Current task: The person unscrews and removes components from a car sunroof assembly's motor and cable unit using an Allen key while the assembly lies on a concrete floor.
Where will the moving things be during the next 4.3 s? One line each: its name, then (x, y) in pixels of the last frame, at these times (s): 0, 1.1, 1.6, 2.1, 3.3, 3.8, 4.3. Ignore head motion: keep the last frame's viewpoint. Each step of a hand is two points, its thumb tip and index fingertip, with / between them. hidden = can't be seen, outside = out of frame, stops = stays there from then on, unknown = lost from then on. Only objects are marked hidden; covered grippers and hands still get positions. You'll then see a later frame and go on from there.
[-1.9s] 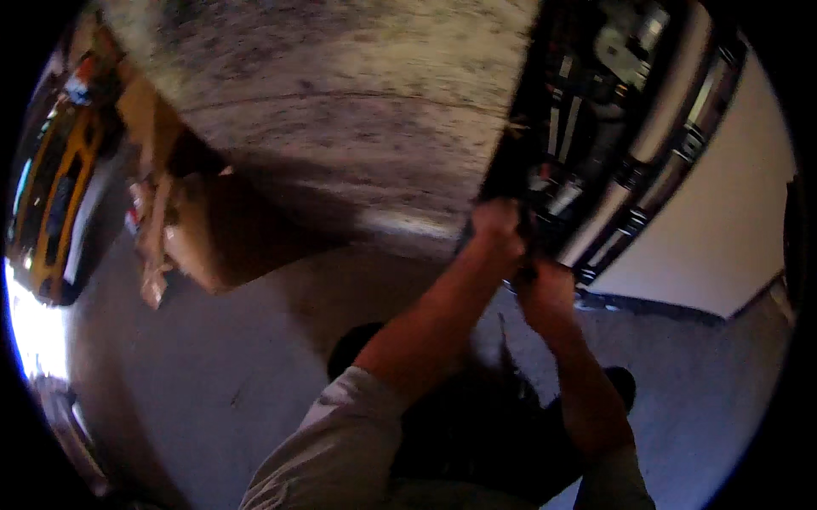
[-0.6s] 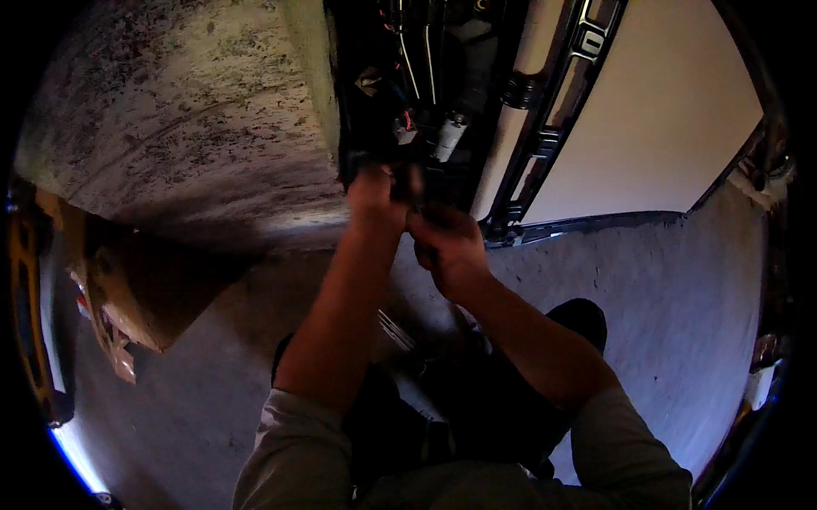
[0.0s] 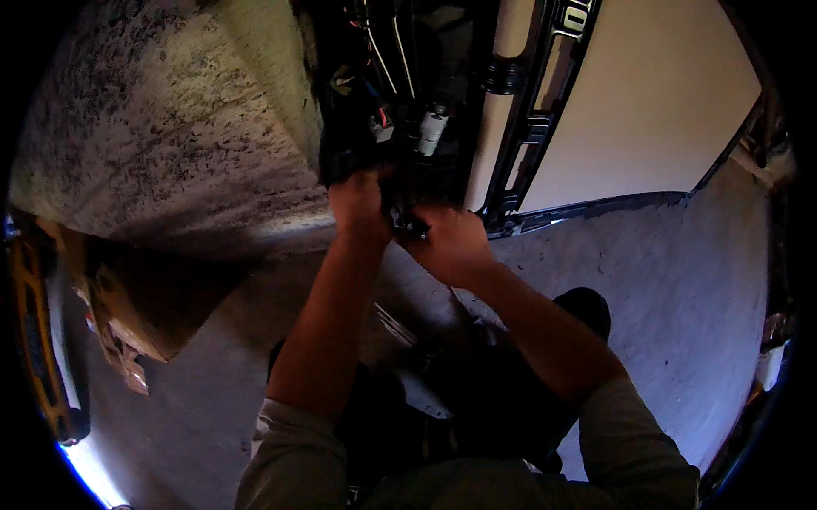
Allen key set in dark holder: (408, 222) (404, 205) (413, 231) (399, 200) (391, 210) (379, 218) (388, 207)
left hand: (386, 166)/(384, 156) (383, 164)/(366, 155) (386, 162)/(380, 159) (384, 167)/(377, 159) (373, 159)/(370, 159) (363, 161)/(362, 152) (372, 169)/(369, 159)
right hand: (405, 235)/(413, 226) (408, 226)/(406, 206) (405, 219)/(404, 228) (396, 220)/(395, 220) (382, 226)/(384, 228) (386, 240)/(389, 220) (376, 225)/(379, 227)

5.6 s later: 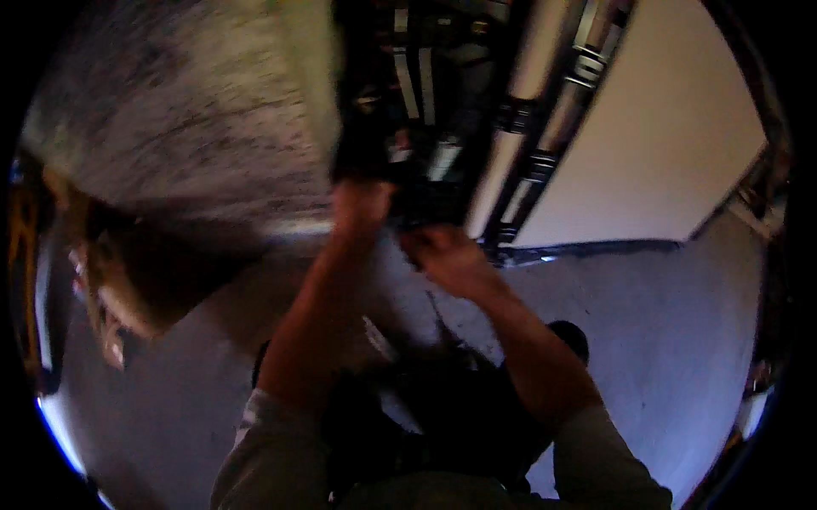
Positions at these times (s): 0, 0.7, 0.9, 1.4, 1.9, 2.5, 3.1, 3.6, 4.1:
Allen key set in dark holder: (411, 246) (419, 247) (438, 241) (413, 251) (408, 238) (412, 231) stops
left hand: (390, 184)/(383, 182) (409, 180)/(406, 183) (421, 177)/(413, 179) (400, 177)/(396, 182) (399, 177)/(394, 176) stops
right hand: (410, 244)/(412, 241) (415, 222)/(414, 223) (432, 227)/(421, 225) (413, 237)/(408, 235) (414, 215)/(406, 220) (410, 208)/(409, 208) (405, 209)/(405, 211) (401, 215)/(405, 213) (410, 206)/(412, 208)

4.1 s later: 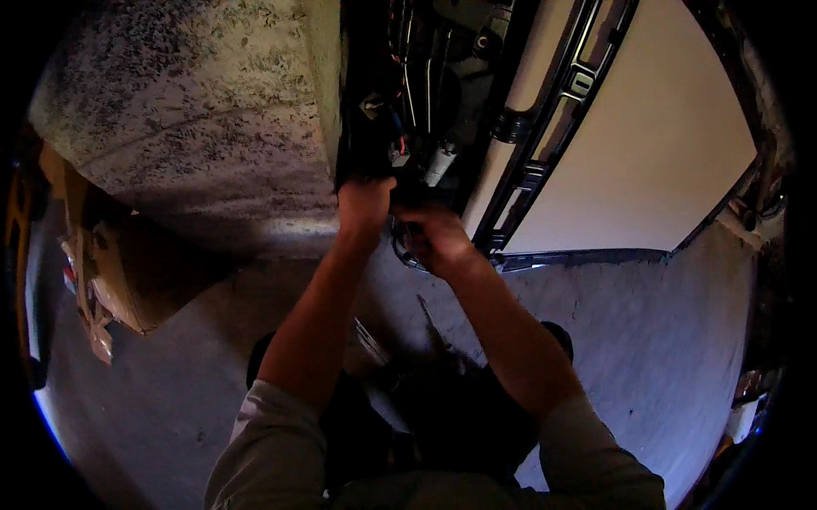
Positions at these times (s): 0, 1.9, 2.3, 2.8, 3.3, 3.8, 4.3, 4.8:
Allen key set in dark holder: (407, 235) (407, 247) (410, 249) (412, 251) (406, 248) (403, 248) (407, 249) (410, 250)
left hand: (391, 180)/(383, 175) (378, 233)/(388, 210) (379, 231)/(389, 209) (388, 205)/(388, 201) (388, 212)/(389, 215) (394, 210)/(397, 207) (395, 212)/(396, 208) (392, 227)/(394, 213)
right hand: (403, 209)/(404, 212) (408, 238)/(406, 248) (407, 239)/(407, 247) (411, 240)/(409, 249) (406, 232)/(405, 233) (404, 229)/(407, 238) (401, 230)/(401, 235) (399, 255)/(407, 263)

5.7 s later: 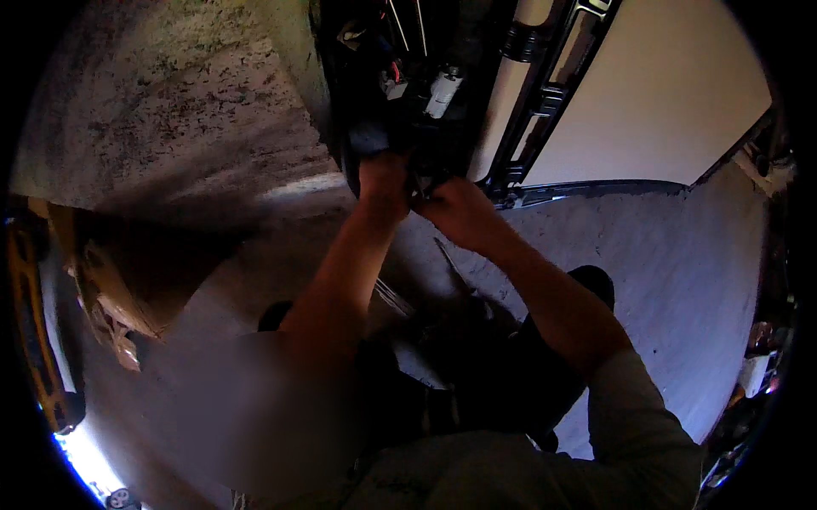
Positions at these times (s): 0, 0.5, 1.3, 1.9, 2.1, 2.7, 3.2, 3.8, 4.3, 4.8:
Allen key set in dark holder: (424, 194) (422, 203) (426, 213) (423, 205) (416, 211) (422, 222) (430, 208) (425, 206) (422, 204) (412, 204)
left hand: (418, 162)/(411, 166) (401, 180)/(408, 162) (410, 159)/(413, 172) (411, 160)/(409, 170) (410, 169)/(408, 170) (407, 168)/(406, 159) (425, 138)/(422, 125) (427, 148)/(420, 142) (417, 156)/(414, 158) (403, 153)/(406, 161)
right hand: (418, 201)/(429, 211) (417, 219)/(425, 210) (422, 190)/(418, 213) (411, 219)/(424, 214) (410, 206)/(417, 218) (415, 199)/(407, 206) (414, 198)/(420, 196) (429, 207)/(426, 189) (416, 207)/(413, 203) (409, 213)/(410, 215)

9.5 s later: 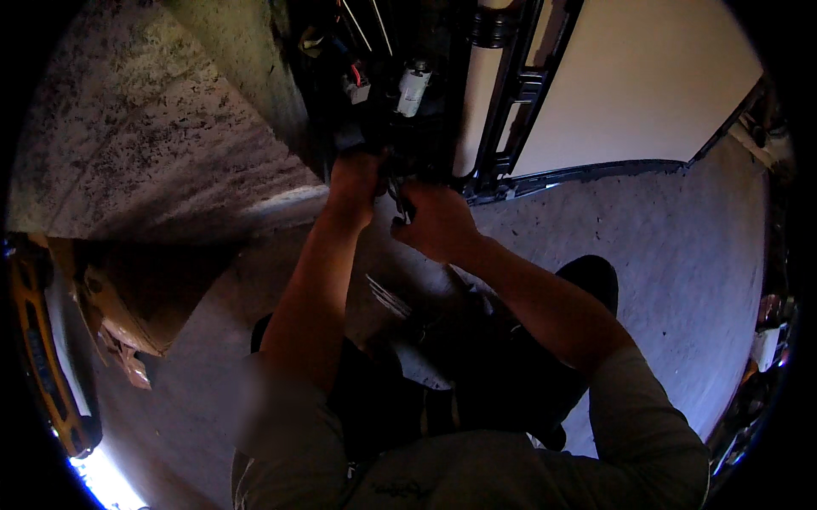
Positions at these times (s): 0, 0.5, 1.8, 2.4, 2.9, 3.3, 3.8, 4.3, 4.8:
Allen key set in dark holder: (402, 205) (401, 205) (397, 205) (405, 204) (411, 213) (406, 188) (403, 192) (394, 197) (405, 213)
left hand: (386, 146)/(385, 159) (383, 149)/(386, 160) (380, 157)/(386, 161) (378, 154)/(389, 157) (384, 163)/(386, 159) (386, 156)/(386, 156) (387, 174)/(389, 157) (381, 144)/(382, 148) (378, 145)/(385, 149)
right hand: (404, 224)/(411, 204) (390, 222)/(395, 213) (391, 196)/(393, 200) (393, 198)/(386, 187) (401, 215)/(395, 200) (401, 205)/(400, 202) (403, 216)/(404, 201) (394, 214)/(387, 205) (408, 200)/(400, 199)

